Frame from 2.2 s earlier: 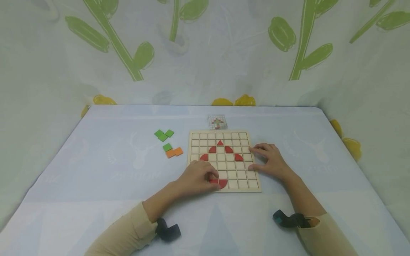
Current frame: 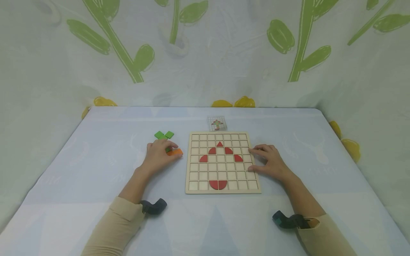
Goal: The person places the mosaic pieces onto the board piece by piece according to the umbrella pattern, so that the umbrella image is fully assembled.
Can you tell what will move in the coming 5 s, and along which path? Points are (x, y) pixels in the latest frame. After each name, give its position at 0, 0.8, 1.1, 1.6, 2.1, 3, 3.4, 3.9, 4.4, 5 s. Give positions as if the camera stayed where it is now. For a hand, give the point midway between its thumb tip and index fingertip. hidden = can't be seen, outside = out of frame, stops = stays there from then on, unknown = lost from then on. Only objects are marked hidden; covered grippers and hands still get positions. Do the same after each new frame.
orange square tile: (178, 152) (181, 151) (185, 152) (193, 154) (203, 159) (212, 159) (217, 158) (220, 158) stops
left hand: (177, 152) (179, 152) (183, 153) (192, 156) (201, 161) (211, 160) (217, 159) (221, 159) (221, 159) (217, 158)

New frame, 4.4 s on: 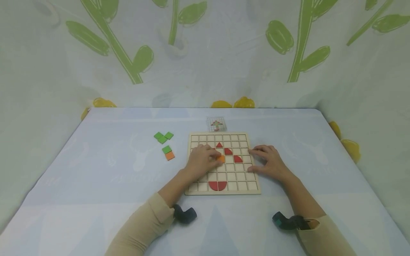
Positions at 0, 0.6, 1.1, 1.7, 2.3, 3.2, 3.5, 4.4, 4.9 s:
orange square tile: (170, 156) (170, 156) (170, 156) (170, 156) (170, 156) (170, 155) (171, 157) (176, 160) (183, 158)
left hand: (221, 160) (217, 158) (208, 160) (196, 160) (182, 157) (168, 157) (169, 158) (173, 160) (181, 160)

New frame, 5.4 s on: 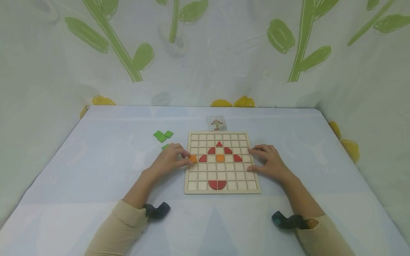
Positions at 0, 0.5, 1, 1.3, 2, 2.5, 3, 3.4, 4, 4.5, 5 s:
orange square tile: (193, 159) (202, 160) (212, 167) (218, 170) (222, 175) stops
left hand: (191, 162) (200, 164) (210, 169) (217, 172) (220, 176) (219, 176) (213, 173) (208, 171) (194, 164) (181, 155) (172, 151)

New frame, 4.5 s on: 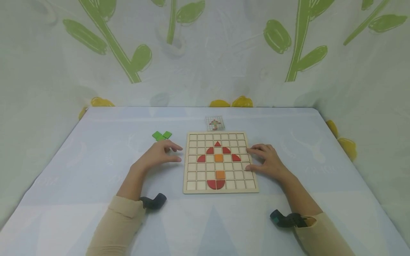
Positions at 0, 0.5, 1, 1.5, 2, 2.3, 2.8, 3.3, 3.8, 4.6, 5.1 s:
green square tile: (165, 149) (165, 149) (166, 150) (170, 151) (174, 151) (177, 151) (184, 151) (191, 151) (198, 150) (212, 147) (218, 148)
left hand: (180, 155) (170, 151) (166, 151) (167, 151) (171, 152) (174, 152) (181, 152) (188, 152) (196, 151) (211, 148) (217, 149)

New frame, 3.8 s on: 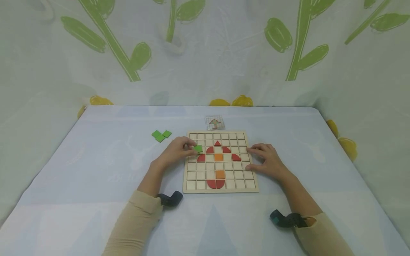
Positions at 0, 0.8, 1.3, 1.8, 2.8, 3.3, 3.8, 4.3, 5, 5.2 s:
green square tile: (198, 149) (212, 147) (218, 148) stops
left hand: (196, 150) (211, 148) (217, 148) (217, 150) (213, 146) (203, 145) (191, 145) (179, 141) (168, 133) (166, 133)

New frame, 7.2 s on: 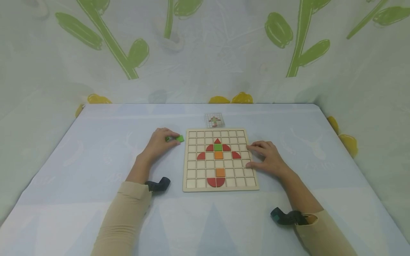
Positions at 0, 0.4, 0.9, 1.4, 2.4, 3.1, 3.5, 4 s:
green square tile: (180, 139) (182, 140) (185, 139) (193, 142) (210, 147) (225, 152) (229, 154) (229, 155)
left hand: (177, 139) (179, 140) (182, 139) (190, 143) (209, 148) (224, 154) stops

